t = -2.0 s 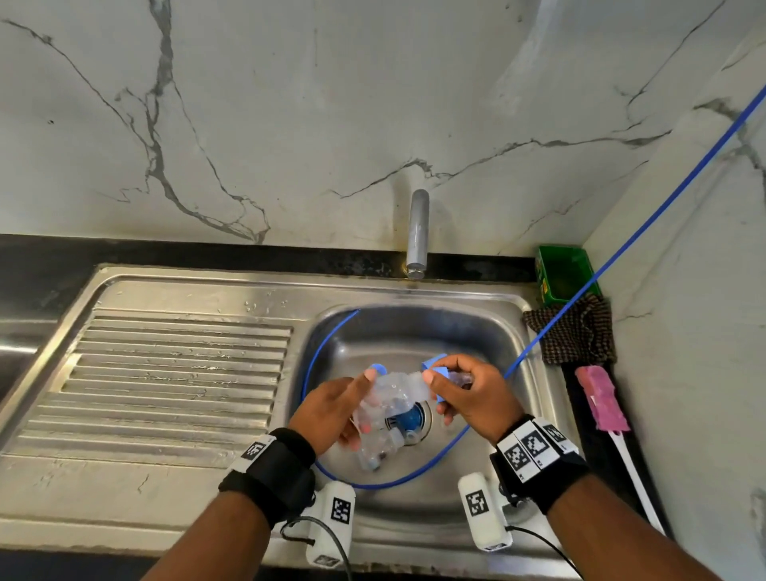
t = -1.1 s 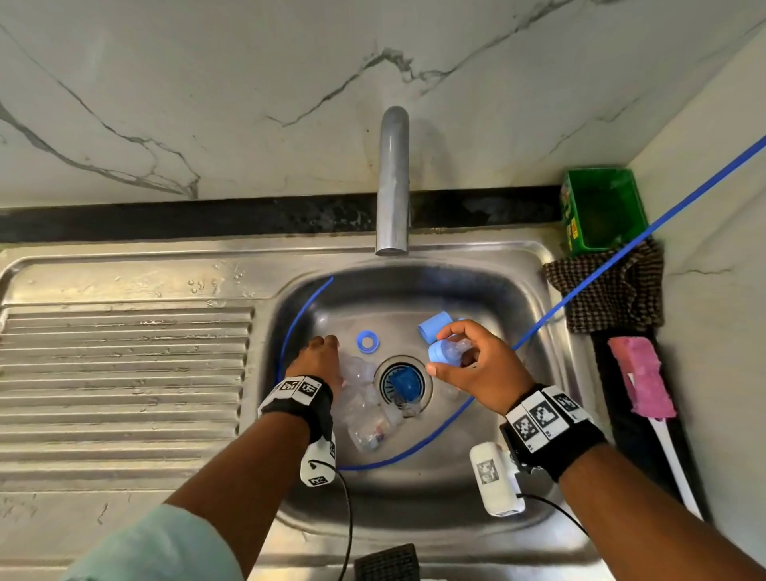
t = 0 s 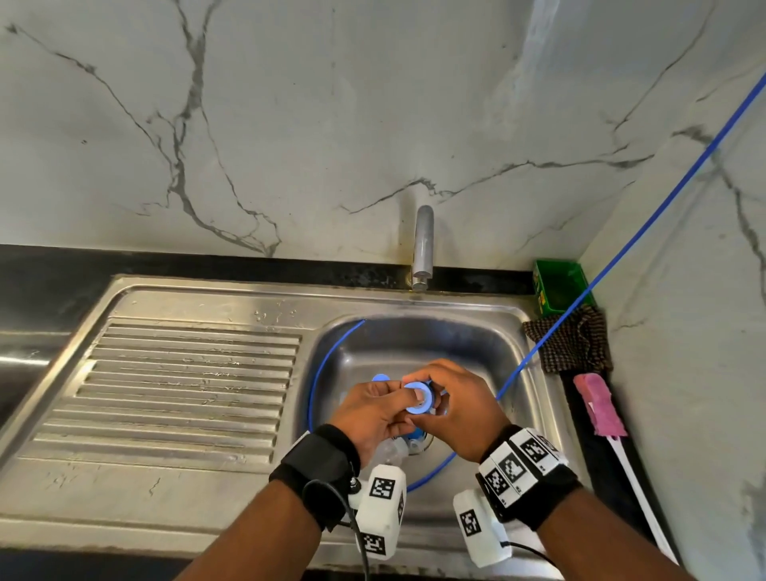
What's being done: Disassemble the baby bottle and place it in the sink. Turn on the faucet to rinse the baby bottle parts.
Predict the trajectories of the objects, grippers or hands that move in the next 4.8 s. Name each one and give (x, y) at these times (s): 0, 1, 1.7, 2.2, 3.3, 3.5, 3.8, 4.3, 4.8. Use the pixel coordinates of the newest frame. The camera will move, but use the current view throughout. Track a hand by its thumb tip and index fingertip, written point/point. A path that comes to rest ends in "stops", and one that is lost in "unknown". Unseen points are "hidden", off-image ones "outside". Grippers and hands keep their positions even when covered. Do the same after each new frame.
blue bottle collar ring: (416, 398) (423, 399) (434, 443) (429, 462) stops
left hand: (422, 395)/(424, 396) (413, 399)/(413, 404) (370, 408)/(375, 408) (391, 294)/(396, 290) (408, 275)/(409, 276) (409, 276)/(410, 276) (395, 280)/(397, 272) (335, 365)/(342, 359) (299, 374)/(309, 368)
right hand: (404, 412)/(403, 387) (411, 422)/(413, 386) (436, 451)/(436, 440) (445, 413)/(445, 404) (445, 402)/(443, 397) (444, 402)/(443, 397) (440, 405)/(437, 400) (384, 450)/(400, 433) (400, 438)/(402, 434)

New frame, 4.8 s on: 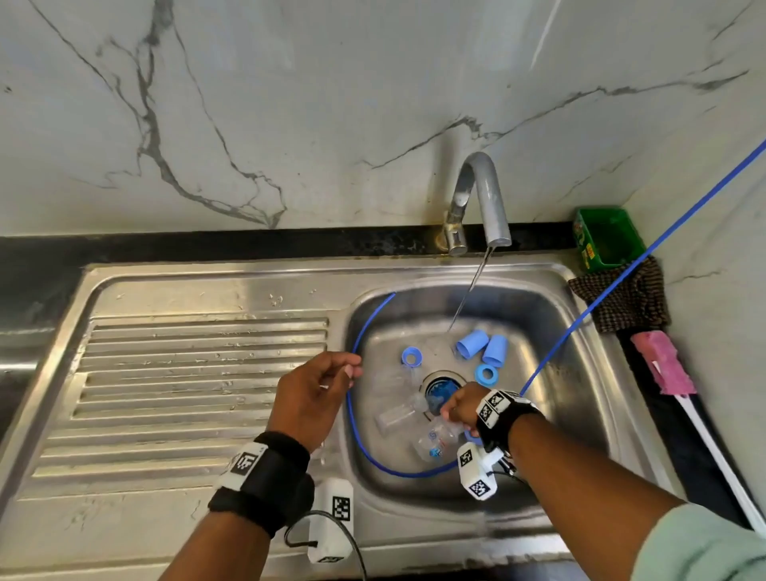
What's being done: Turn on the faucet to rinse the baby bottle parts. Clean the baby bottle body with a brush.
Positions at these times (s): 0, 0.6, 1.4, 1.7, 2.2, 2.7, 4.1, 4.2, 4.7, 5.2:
clear baby bottle body with colored print: (436, 442) (471, 284) (490, 302) (467, 286) (460, 288) (455, 333) (470, 362) (463, 361) (454, 380) (456, 401)
pink sponge brush with white handle: (666, 365) (666, 365) (652, 349) (641, 354) (630, 349) (490, 319) (509, 332) (520, 331) (496, 370) (481, 369)
left hand: (346, 370)/(357, 362) (407, 357)/(424, 350) (522, 320)/(494, 287) (507, 301)/(470, 273) (488, 311)/(471, 269) (495, 344)/(480, 302) (495, 358)/(480, 330) (479, 340)/(479, 338) (441, 341)/(487, 364) (454, 351)/(492, 368)
right hand: (447, 416)/(446, 411) (497, 299)/(509, 281) (658, 375)/(637, 353) (656, 403)/(658, 354) (633, 374)/(651, 334) (516, 345)/(488, 293) (528, 355)/(505, 306) (530, 345)/(517, 300) (502, 399)/(481, 355) (499, 397)/(474, 360)

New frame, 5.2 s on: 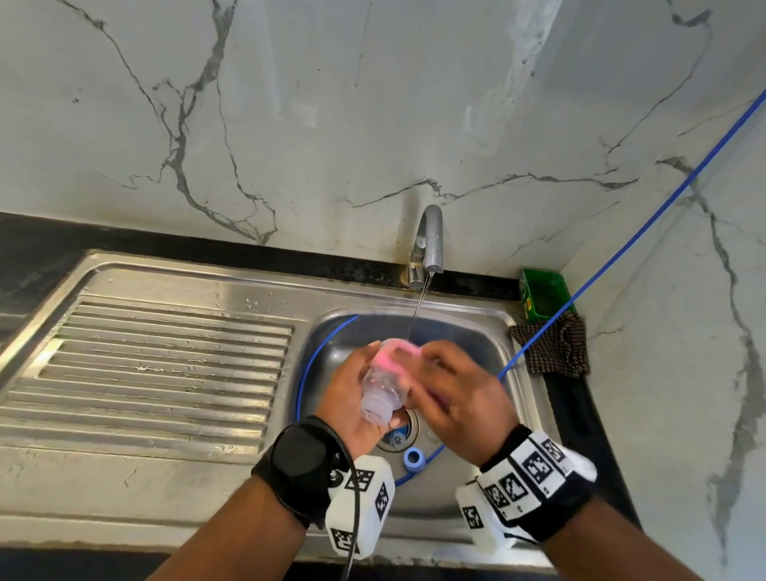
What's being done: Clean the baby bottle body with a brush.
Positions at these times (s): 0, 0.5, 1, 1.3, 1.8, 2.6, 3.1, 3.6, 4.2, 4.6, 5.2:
clear baby bottle body with colored print: (382, 391) (392, 385) (389, 399) (386, 401) (399, 399) (387, 395) (387, 396) (387, 394) (382, 393) (390, 390) (383, 393)
pink sponge brush with white handle: (405, 363) (430, 360) (418, 362) (411, 371) (420, 365) (402, 378) (425, 368) (428, 366) (398, 402) (431, 360) (400, 389)
left hand: (383, 343)/(412, 362) (390, 347)/(416, 364) (379, 364)/(408, 379) (383, 363)/(412, 375) (393, 357)/(421, 370) (378, 363)/(410, 371) (386, 353)/(414, 368) (376, 362)/(409, 371) (374, 361)/(402, 367) (373, 355)/(404, 362) (361, 339)/(407, 350)
right hand: (409, 377)/(393, 346) (425, 369)/(421, 328) (418, 373)/(404, 339) (414, 385)/(400, 354) (426, 375)/(411, 344) (419, 388)/(397, 358) (418, 370)/(407, 346) (423, 368)/(413, 346) (397, 406)/(383, 383) (422, 366)/(413, 344) (400, 391)/(386, 369)

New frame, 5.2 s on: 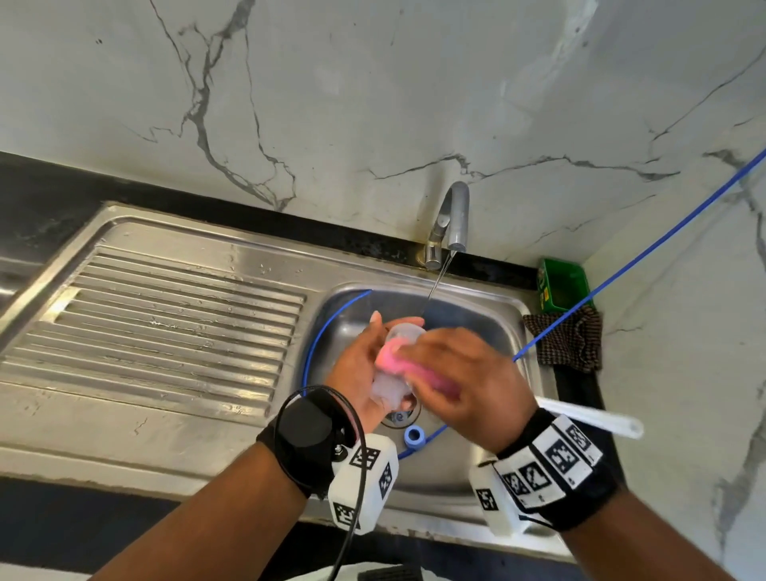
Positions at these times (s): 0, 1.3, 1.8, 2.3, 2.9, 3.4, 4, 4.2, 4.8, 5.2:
clear baby bottle body with colored print: (395, 368) (412, 366) (418, 381) (435, 380) (452, 355) (446, 358) (442, 350) (417, 342) (444, 339) (449, 356)
pink sponge brush with white handle: (414, 365) (451, 368) (436, 368) (454, 373) (494, 349) (490, 360) (482, 325) (451, 359) (498, 337) (492, 342)
left hand: (378, 312)/(423, 327) (435, 400)/(437, 318) (436, 411)/(442, 323) (466, 407)/(431, 289) (466, 378)/(420, 279) (463, 386)/(433, 281) (433, 299)/(463, 317) (404, 289)/(442, 319) (451, 316)/(430, 309) (456, 325)/(448, 338)
right hand: (414, 368)/(402, 344) (442, 368)/(428, 347) (431, 365)/(420, 340) (451, 370)/(437, 345) (486, 352)/(471, 334) (483, 356)/(466, 347) (475, 322)/(471, 301) (445, 359)/(432, 333) (480, 339)/(494, 341) (489, 347)/(494, 345)

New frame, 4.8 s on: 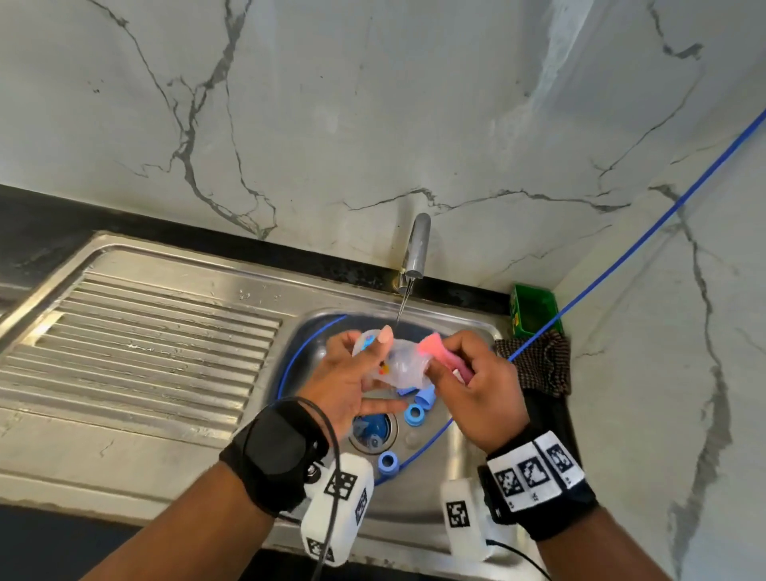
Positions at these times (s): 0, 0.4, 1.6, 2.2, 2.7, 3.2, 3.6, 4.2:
clear baby bottle body with colored print: (393, 361) (395, 376) (401, 363) (356, 371) (358, 390) (347, 392) (331, 372) (336, 369)
pink sponge brush with white handle: (444, 358) (438, 363) (446, 371) (430, 371) (413, 399) (395, 396) (383, 378) (354, 370)
left hand: (394, 338)/(384, 332) (398, 346)/(399, 359) (406, 374)/(393, 326) (344, 335)/(348, 366) (353, 353)/(345, 391) (339, 355)/(342, 392) (323, 339)/(311, 378) (322, 333)/(327, 374)
right hand: (427, 360)/(441, 362) (434, 368)/(440, 366) (423, 368)/(450, 383) (409, 384)/(423, 370) (409, 417)/(401, 393) (370, 420)/(391, 393) (386, 401)/(389, 372) (408, 376)/(422, 371)

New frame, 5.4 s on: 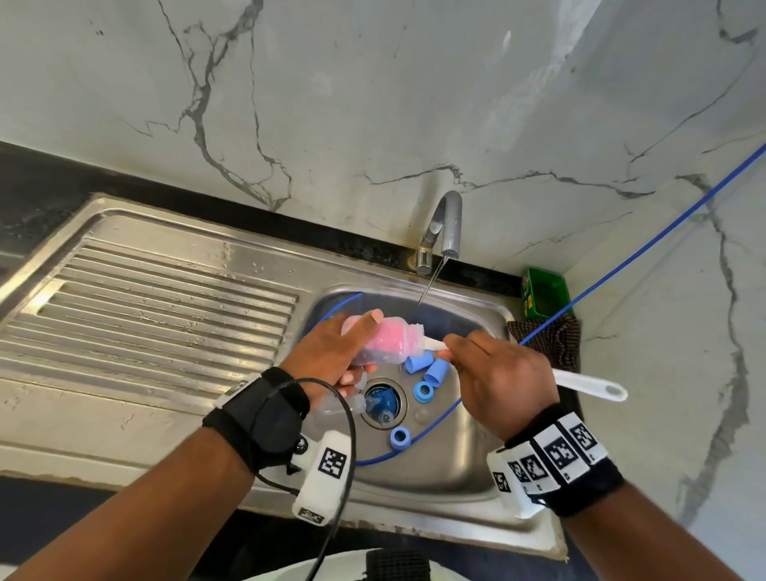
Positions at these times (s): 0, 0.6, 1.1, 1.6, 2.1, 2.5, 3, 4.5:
clear baby bottle body with colored print: (383, 339) (380, 341) (392, 347) (390, 340) (388, 339) (380, 320) (382, 322) (399, 331)
pink sponge brush with white handle: (385, 339) (384, 338) (390, 343) (387, 338) (385, 337) (397, 324) (407, 329) (399, 334)
left hand: (377, 312)/(378, 330) (378, 324)/(370, 316) (396, 374)/(389, 332) (389, 363)/(386, 318) (384, 327)/(382, 319) (359, 301)/(370, 295) (393, 292)/(384, 305) (407, 304)/(391, 307)
right hand: (450, 348)/(451, 346) (436, 352)/(443, 363) (444, 356)/(454, 369) (447, 357)/(454, 366) (442, 353)/(450, 366) (471, 331)/(473, 326) (474, 334)/(474, 331) (452, 341)/(454, 337)

